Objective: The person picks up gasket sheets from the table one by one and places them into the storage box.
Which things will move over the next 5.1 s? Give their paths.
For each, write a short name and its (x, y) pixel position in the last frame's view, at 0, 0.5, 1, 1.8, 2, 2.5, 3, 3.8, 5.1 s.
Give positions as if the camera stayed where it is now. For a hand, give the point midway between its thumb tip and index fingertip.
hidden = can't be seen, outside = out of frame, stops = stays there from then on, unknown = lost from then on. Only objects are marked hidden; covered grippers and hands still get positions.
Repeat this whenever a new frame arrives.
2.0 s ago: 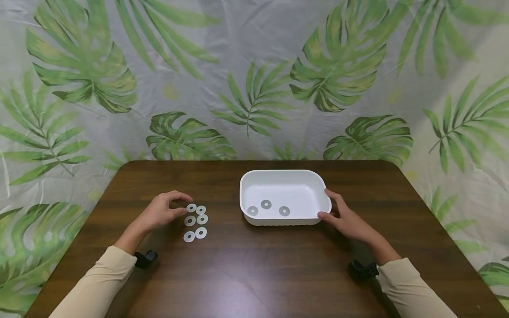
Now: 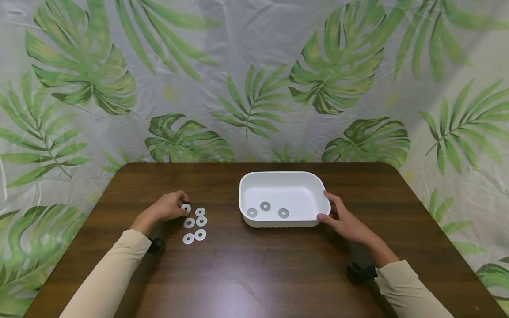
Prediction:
silver metal washer: (185, 208) (186, 209) (187, 210) (194, 189) (202, 181) (231, 170) (262, 170) (290, 179) (285, 182)
left hand: (192, 209) (191, 211) (192, 211) (200, 191) (209, 182) (238, 171) (268, 173) (294, 181) (289, 184)

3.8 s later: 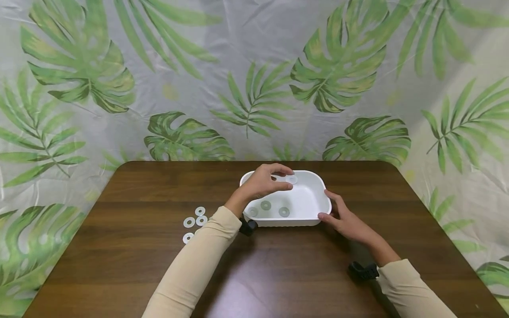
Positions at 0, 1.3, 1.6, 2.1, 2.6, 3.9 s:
silver metal washer: (291, 178) (286, 182) (276, 192) stops
left hand: (295, 180) (290, 183) (287, 178) (256, 178) (217, 209) (194, 238)

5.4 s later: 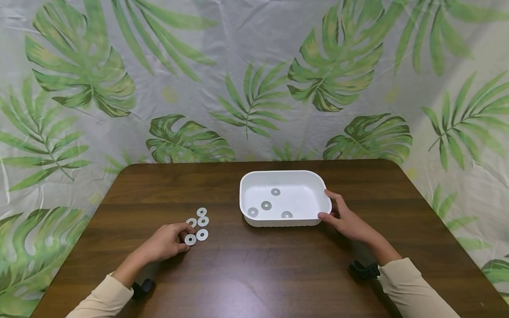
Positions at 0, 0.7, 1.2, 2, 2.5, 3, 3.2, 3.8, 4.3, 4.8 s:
silver metal washer: (190, 239) (188, 218) (198, 180) (225, 155) (246, 149) (280, 169) (293, 176) (302, 191) (306, 193) (310, 194)
left hand: (197, 241) (195, 219) (204, 182) (231, 157) (252, 152) (285, 171) (298, 178) (307, 193) (311, 194) (315, 195)

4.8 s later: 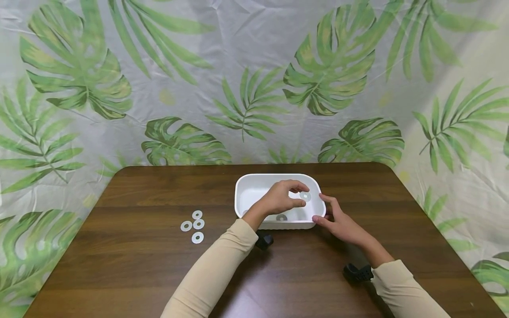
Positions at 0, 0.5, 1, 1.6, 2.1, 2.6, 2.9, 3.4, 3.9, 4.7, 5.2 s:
silver metal washer: (305, 196) (288, 207) stops
left hand: (310, 197) (298, 190) (253, 202) (193, 222) (190, 224) (194, 225) (194, 225) (192, 226) (192, 225) (192, 225) (194, 221)

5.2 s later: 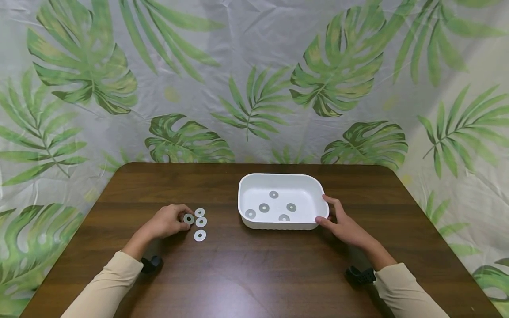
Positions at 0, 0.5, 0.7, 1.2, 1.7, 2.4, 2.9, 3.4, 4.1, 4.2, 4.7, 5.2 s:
silver metal washer: (188, 219) (200, 199) (211, 191) (243, 178) (259, 173) (278, 165) (286, 171) (292, 177) (304, 193) (304, 193) (307, 195) (298, 219)
left hand: (196, 220) (207, 200) (220, 193) (249, 179) (265, 176) (284, 167) (292, 172) (299, 179) (310, 195) (310, 195) (313, 196) (292, 187)

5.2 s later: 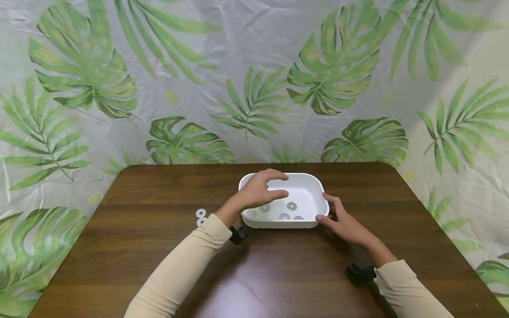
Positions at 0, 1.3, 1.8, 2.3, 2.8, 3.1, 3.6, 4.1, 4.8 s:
silver metal washer: (200, 213) (200, 213) (201, 212) (199, 211) (196, 211) (197, 212) (197, 212) (198, 211) (205, 195)
left hand: (291, 186) (206, 207) (207, 210) (203, 212) (202, 212) (202, 213) (203, 213) (204, 212) (211, 196)

